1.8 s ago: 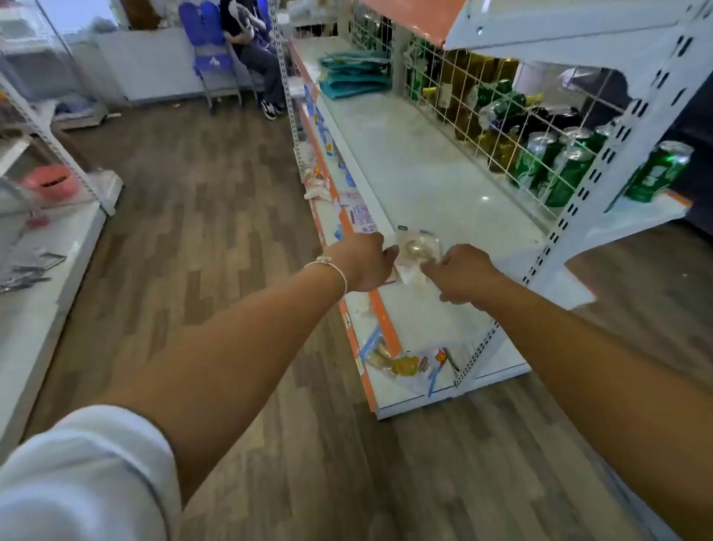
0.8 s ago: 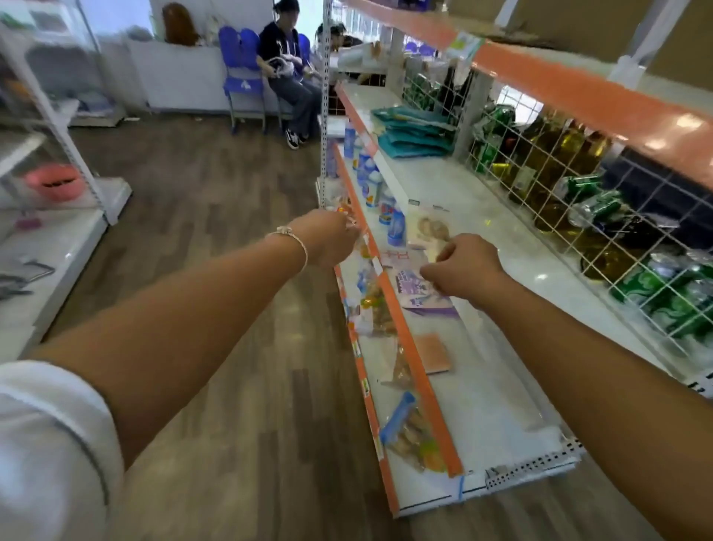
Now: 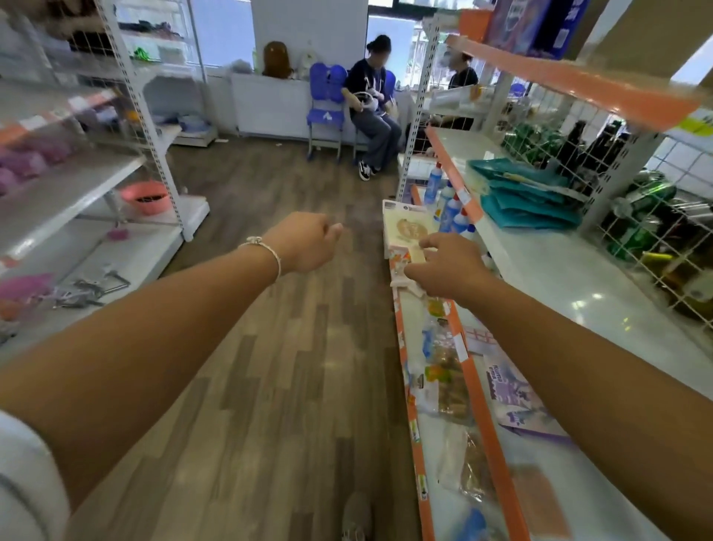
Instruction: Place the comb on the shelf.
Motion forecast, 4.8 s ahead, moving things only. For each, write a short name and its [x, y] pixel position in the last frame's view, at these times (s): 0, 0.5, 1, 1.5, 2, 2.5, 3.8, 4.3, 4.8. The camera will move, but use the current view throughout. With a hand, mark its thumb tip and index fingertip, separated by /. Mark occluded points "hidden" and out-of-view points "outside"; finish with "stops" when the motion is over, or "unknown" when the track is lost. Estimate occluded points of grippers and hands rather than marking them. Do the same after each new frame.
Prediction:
cream comb in cartoon-printed pack: [409, 232] [438, 168] [422, 146] [413, 116] [432, 109] [458, 107] [458, 137] stops
left hand: [341, 222]/[330, 240] [407, 154]/[393, 169] [395, 139]/[384, 154] [390, 106]/[383, 120] [425, 102]/[421, 114] [450, 103]/[449, 105] [452, 127]/[458, 131] [451, 132]/[460, 133] [467, 120]/[475, 124]
right hand: [405, 264]/[416, 239] [433, 182]/[443, 172] [416, 155]/[427, 149] [407, 123]/[418, 118] [429, 114]/[437, 110] [456, 108]/[462, 110] [461, 135]/[455, 140] [461, 138]/[465, 142] [474, 138]/[478, 141]

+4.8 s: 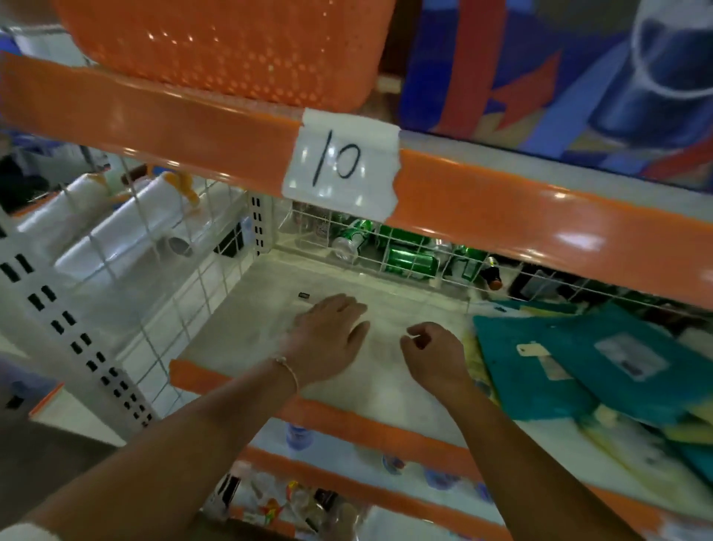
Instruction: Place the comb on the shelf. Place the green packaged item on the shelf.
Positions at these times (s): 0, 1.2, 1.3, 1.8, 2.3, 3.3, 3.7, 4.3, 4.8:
cream comb in pink pack: hidden [591, 405] [607, 407] [621, 425] [517, 377] [348, 334] [316, 325] [310, 320] [310, 320]
left hand: [367, 319]/[365, 302] [577, 407]/[584, 384] [579, 402]/[590, 377] [590, 393]/[592, 375] [516, 366]/[520, 370] [289, 335]/[289, 333] [291, 340]/[284, 334] [371, 322]/[370, 313] [590, 367]/[579, 349]
right hand: [405, 335]/[409, 329] [609, 413]/[617, 422] [621, 416]/[632, 428] [619, 466]/[633, 488] [543, 451]/[561, 478] [360, 384]/[384, 390] [322, 359]/[340, 377] [410, 351]/[411, 349] [597, 393]/[587, 423]

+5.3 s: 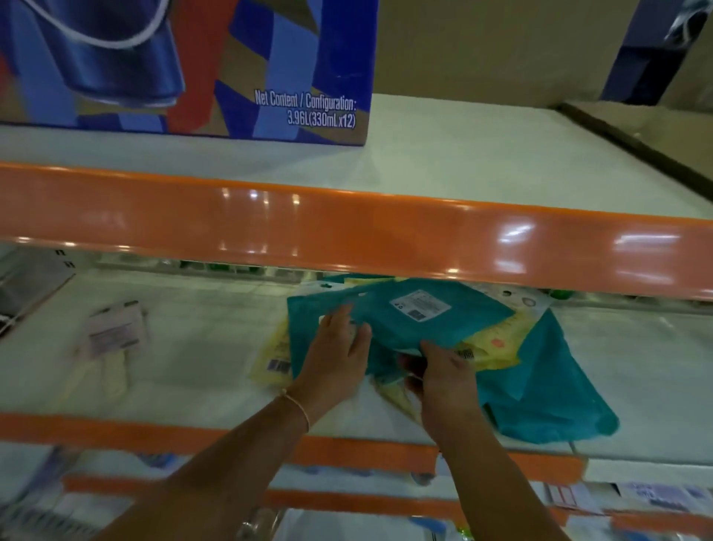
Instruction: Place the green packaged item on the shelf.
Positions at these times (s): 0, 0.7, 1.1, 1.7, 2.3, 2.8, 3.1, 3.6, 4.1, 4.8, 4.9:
teal pouch with white label: [423, 312] [464, 327] [614, 354] [670, 368] [678, 371] [689, 371] stops
yellow and white packet: [507, 327] [507, 327] [507, 327] [507, 327] [507, 327] [507, 327] [505, 322] [492, 322] [347, 330] [228, 363] [226, 363]
left hand: [369, 318]/[353, 294] [429, 296]/[440, 301] [599, 311]/[573, 357] outside/[683, 359] [710, 358]/[681, 350] [538, 289]/[550, 304] [507, 301]/[504, 292] [455, 304]/[452, 310] [326, 307]/[336, 304] [214, 333]/[219, 330] [211, 336]/[211, 339]
right hand: [421, 344]/[411, 351] [507, 329]/[474, 346] [642, 373]/[651, 376] outside outside [560, 320]/[561, 329] [518, 333]/[532, 329] [530, 338]/[527, 321] [380, 345]/[384, 334] [297, 369]/[294, 360] [297, 370]/[293, 362]

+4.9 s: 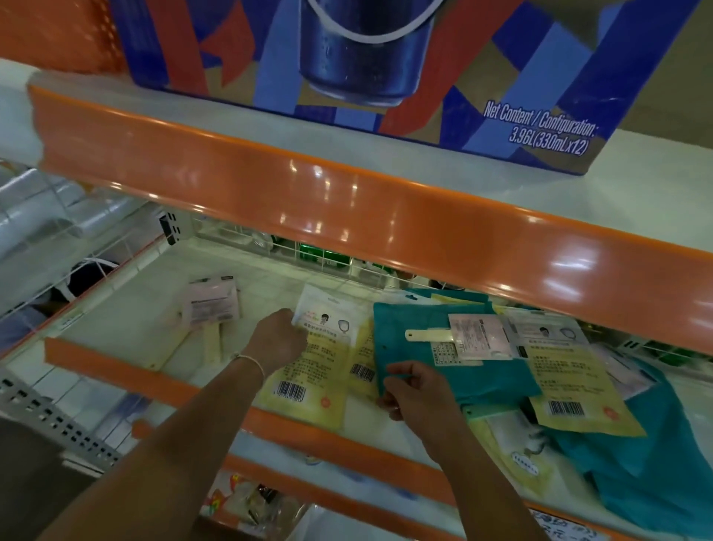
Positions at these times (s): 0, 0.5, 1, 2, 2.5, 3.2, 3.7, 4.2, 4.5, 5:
cream comb in pink pack: [469, 336] [469, 336] [471, 338] [385, 323] [239, 305] [194, 309] stops
left hand: [302, 327]/[300, 329] [383, 331]/[376, 329] [435, 343]/[420, 331] [355, 329]/[344, 356] [166, 312]/[170, 311] [163, 304]/[167, 311] [265, 287]/[266, 277] [415, 363]/[412, 335] [419, 384]/[406, 355] [420, 385]/[412, 349]
right hand: [388, 382]/[385, 373] [409, 380]/[405, 373] [483, 403]/[477, 395] [388, 347]/[383, 365] [254, 324]/[252, 343] [203, 318]/[196, 325] [307, 311]/[301, 313] [442, 374]/[437, 403] [451, 389]/[436, 411] [449, 379]/[437, 408]

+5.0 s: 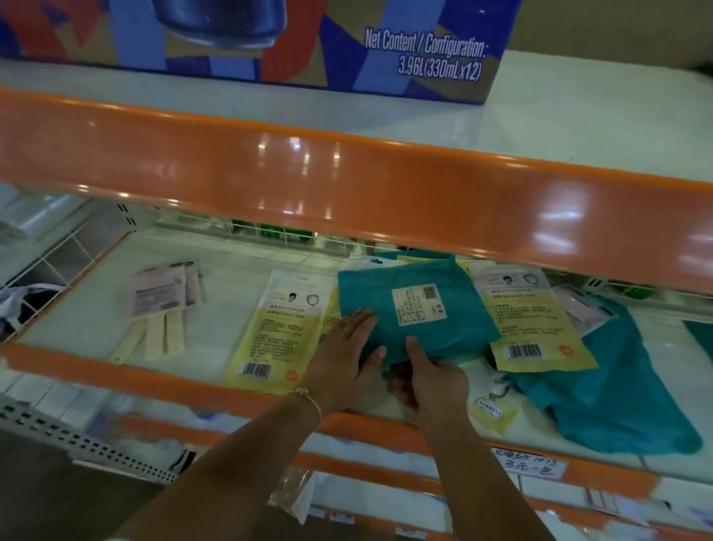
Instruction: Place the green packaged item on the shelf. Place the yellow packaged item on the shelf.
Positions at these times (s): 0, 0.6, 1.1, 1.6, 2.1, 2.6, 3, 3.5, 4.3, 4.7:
teal pouch with cream label: [414, 310] [424, 334] [499, 336] [686, 353] outside outside outside stops
yellow and white packet: [333, 310] [333, 310] [333, 310] [333, 310] [333, 310] [333, 310] [333, 310] [333, 310] [358, 309] [364, 305]
left hand: [383, 347]/[375, 313] [370, 337]/[367, 301] [446, 296]/[452, 299] [654, 315]/[654, 340] outside outside outside [520, 309]/[513, 292] [317, 341]/[309, 331] [298, 320]/[309, 319]
right hand: [410, 337]/[401, 366] [427, 355]/[432, 372] [553, 367]/[593, 391] outside outside outside outside [563, 344]/[560, 331] [362, 345]/[359, 362] [383, 316]/[380, 317]

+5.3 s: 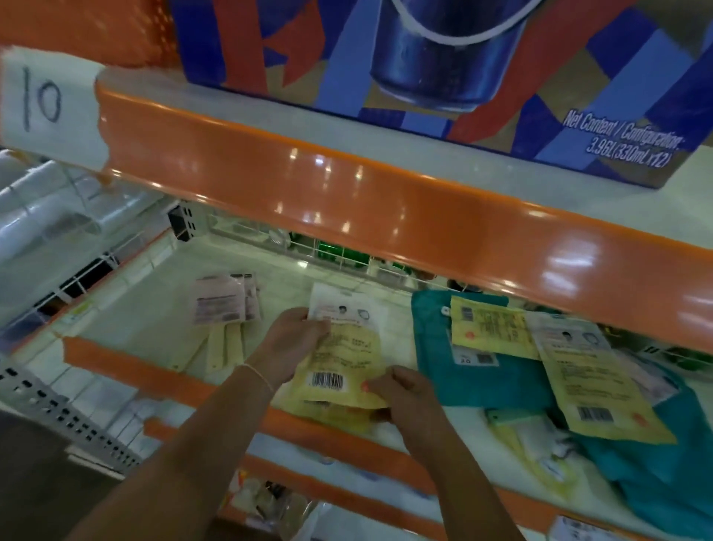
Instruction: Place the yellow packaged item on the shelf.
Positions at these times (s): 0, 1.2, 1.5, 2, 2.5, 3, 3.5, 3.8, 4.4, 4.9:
yellow and white packet: [593, 377] [593, 377] [598, 387] [584, 400] [521, 401] [443, 392] [355, 356] [345, 364] [349, 366] [354, 353]
left hand: [328, 322]/[331, 322] [498, 370]/[512, 357] [532, 387]/[549, 374] [566, 361]/[562, 377] [526, 361]/[512, 366] [365, 316]/[368, 323] [313, 317]/[319, 308] [321, 323]/[325, 313] [335, 316]/[330, 305] [471, 307]/[462, 323]
right hand: [365, 383]/[369, 390] [534, 429]/[540, 420] [590, 424]/[570, 435] [576, 443]/[572, 460] [581, 396]/[538, 394] [456, 386]/[450, 379] [372, 350]/[368, 340] [364, 352]/[368, 366] [378, 354]/[396, 351] [501, 354]/[497, 357]

